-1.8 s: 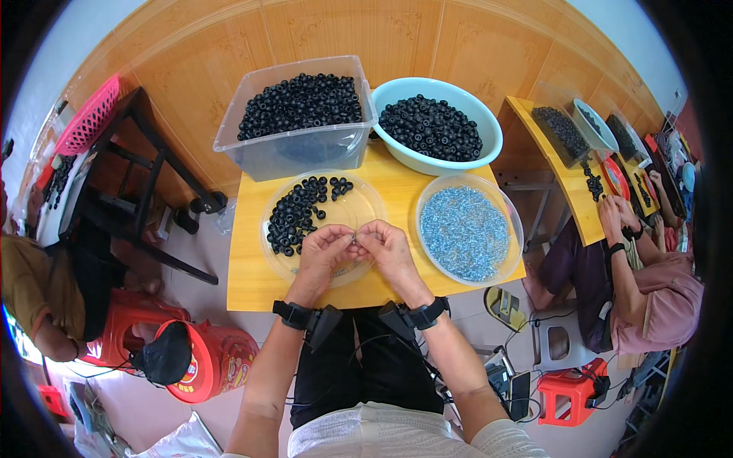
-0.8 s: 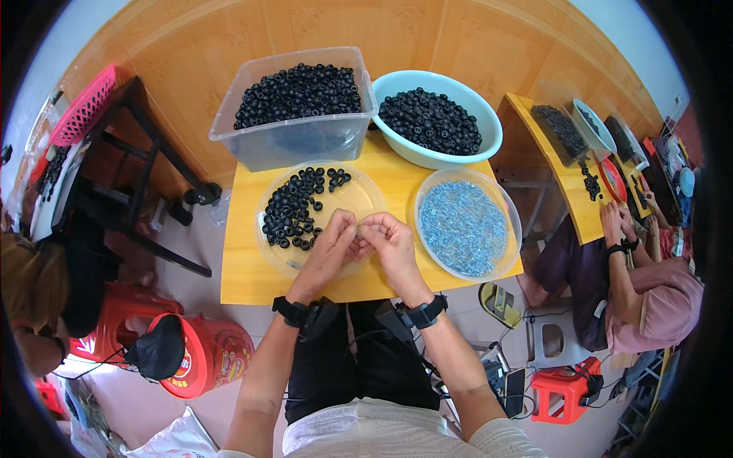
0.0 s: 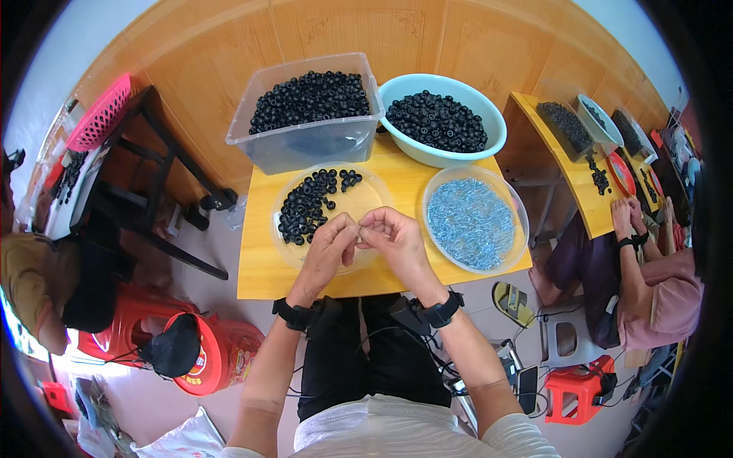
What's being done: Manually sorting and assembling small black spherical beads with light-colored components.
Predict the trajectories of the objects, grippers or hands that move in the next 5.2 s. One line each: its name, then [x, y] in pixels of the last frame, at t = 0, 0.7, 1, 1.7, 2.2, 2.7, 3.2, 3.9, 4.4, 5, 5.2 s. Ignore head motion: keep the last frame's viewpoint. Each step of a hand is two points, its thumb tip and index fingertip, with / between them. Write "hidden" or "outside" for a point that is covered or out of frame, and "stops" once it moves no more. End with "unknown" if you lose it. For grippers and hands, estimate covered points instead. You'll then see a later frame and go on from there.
left hand: [355, 226]/[354, 241] [342, 217]/[340, 241] [337, 219]/[336, 244] [339, 223]/[345, 226] [337, 222]/[344, 222] [345, 234]/[349, 232] [351, 235]/[356, 235] [352, 241]/[360, 234] [347, 239]/[352, 235] [353, 242]/[353, 238] [351, 236]/[348, 231]
right hand: [362, 232]/[360, 224] [357, 232]/[358, 223] [357, 230]/[356, 221] [355, 230]/[357, 218] [381, 208]/[379, 199] [358, 245]/[360, 233] [362, 243]/[363, 234] [366, 242]/[358, 232] [361, 247]/[356, 234] [365, 243]/[360, 230] [368, 233]/[364, 216]

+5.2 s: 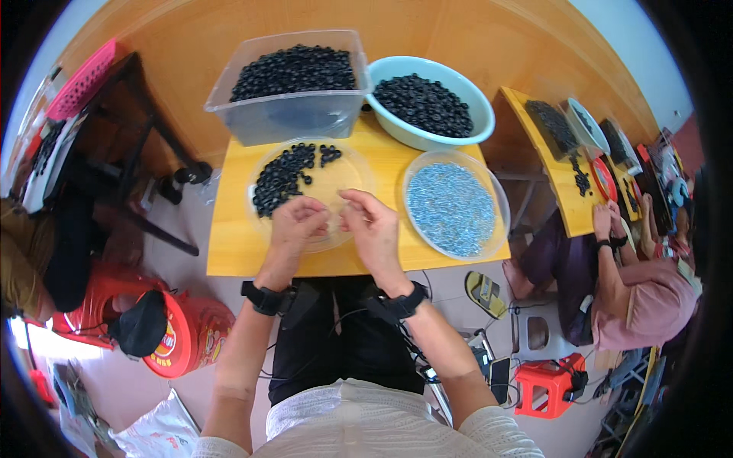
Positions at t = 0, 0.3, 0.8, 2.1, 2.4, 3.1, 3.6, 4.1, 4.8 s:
left hand: [325, 213]/[323, 208] [320, 230]/[309, 214] [333, 270]/[330, 238] unknown
right hand: [344, 210]/[341, 193] [364, 216]/[362, 207] [460, 240]/[461, 217] [466, 239]/[463, 228] [476, 225]/[473, 217] [491, 197]/[489, 184] [426, 225]/[414, 203] [474, 193]/[464, 188] [480, 180]/[472, 180]

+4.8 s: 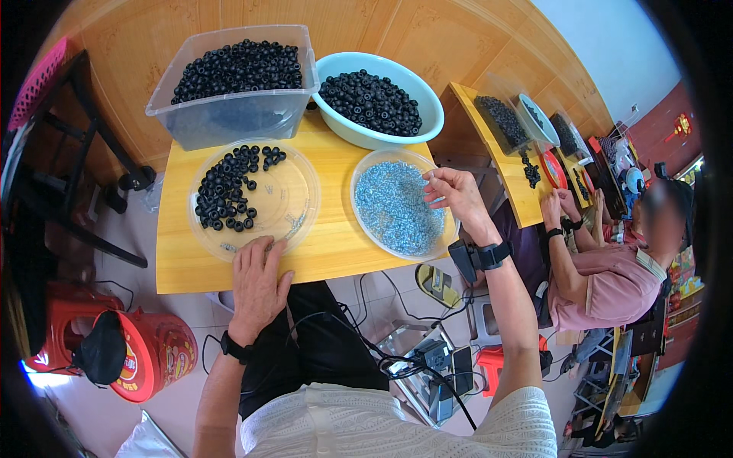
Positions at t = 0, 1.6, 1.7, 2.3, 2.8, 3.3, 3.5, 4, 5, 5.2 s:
small tangle of blue wire-lead components: hidden hidden hidden hidden hidden hidden hidden [440, 187] [396, 190] [306, 220]
right hand: [432, 178]/[424, 178] [446, 180]/[432, 159] [441, 178]/[430, 160] [425, 193]/[417, 186] [435, 175]/[423, 176] [439, 181]/[430, 172] [437, 203]/[431, 189] [441, 184]/[439, 180] [401, 182]/[393, 174] [316, 211]/[309, 202]

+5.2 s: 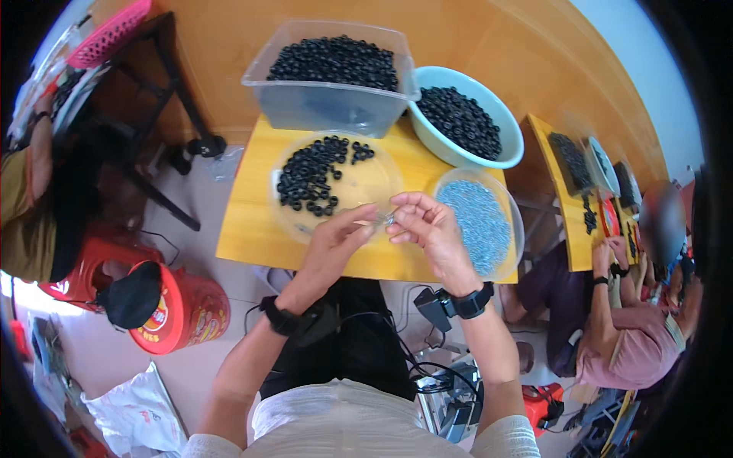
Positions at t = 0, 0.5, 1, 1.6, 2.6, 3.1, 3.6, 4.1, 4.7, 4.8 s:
small tangle of blue wire-lead components: [388, 219] [364, 211] [360, 210] [359, 205] [355, 208] [361, 213] [358, 222] [357, 215] [365, 217] [365, 218]
left hand: [371, 233]/[374, 212] [358, 212]/[361, 206] [350, 208]/[351, 204] [355, 207]/[353, 199] [354, 214]/[355, 199] [356, 213]/[359, 201] [356, 216]/[358, 212] [351, 213]/[355, 207] [358, 218]/[362, 210] [359, 218]/[363, 211]
right hand: [400, 212]/[394, 202] [371, 214]/[372, 201] [369, 204]/[369, 196] [360, 214]/[363, 202] [359, 215]/[359, 206] [367, 212]/[365, 208] [363, 218]/[362, 215] [367, 215]/[367, 207] [363, 225]/[366, 215] [364, 225]/[369, 215]

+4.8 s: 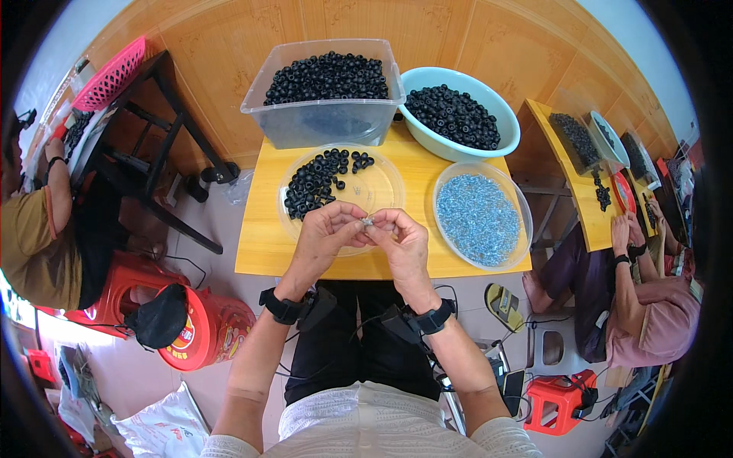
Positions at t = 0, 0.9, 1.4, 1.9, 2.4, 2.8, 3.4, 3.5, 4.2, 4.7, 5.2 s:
small tangle of blue wire-lead components: [368, 222] [368, 225] [361, 230] [364, 227] [368, 227] [360, 228] [363, 236] [365, 233] [363, 235] [357, 235] [363, 232]
left hand: [361, 222]/[364, 216] [359, 232]/[358, 224] [353, 223]/[354, 232] [357, 227]/[358, 228] [362, 230]/[362, 226] [348, 221]/[349, 240] [345, 216]/[338, 241] [343, 211]/[342, 237] [358, 220]/[361, 222] [356, 219]/[351, 235] [362, 221]/[355, 233]
right hand: [367, 229]/[371, 219] [372, 229]/[373, 224] [370, 229]/[371, 228] [370, 230]/[373, 229] [373, 229]/[378, 230] [367, 232]/[371, 231] [367, 236]/[370, 236] [369, 231]/[370, 233] stops

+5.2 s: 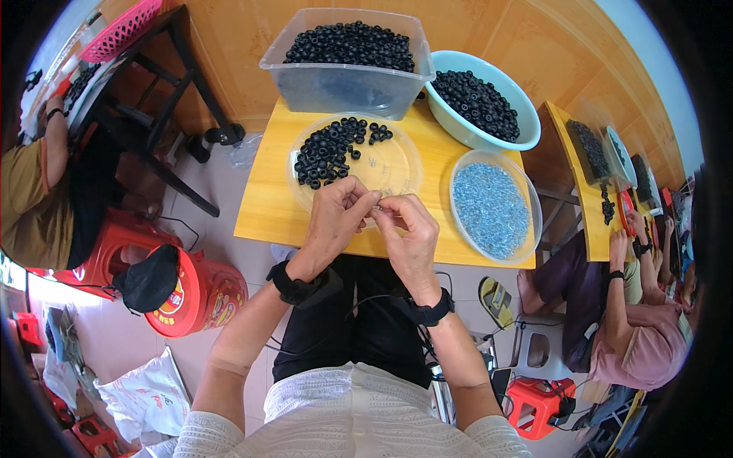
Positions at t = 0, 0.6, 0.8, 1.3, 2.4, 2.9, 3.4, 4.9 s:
small tangle of blue wire-lead components: [378, 206] [373, 205] [371, 206] [371, 207] [367, 210] [363, 214] [377, 200] [365, 195]
left hand: [378, 194]/[369, 206] [373, 183]/[367, 216] [370, 182]/[361, 211] [370, 184]/[360, 218] [368, 186]/[357, 215] [369, 197]/[355, 224] [373, 201]/[374, 199] [358, 182]/[359, 205]
right hand: [376, 212]/[383, 204] [375, 211]/[377, 199] [381, 204]/[380, 195] [382, 197]/[380, 196] [372, 206]/[370, 206] [374, 217]/[374, 210] [387, 199]/[383, 196] [372, 200]/[372, 192]

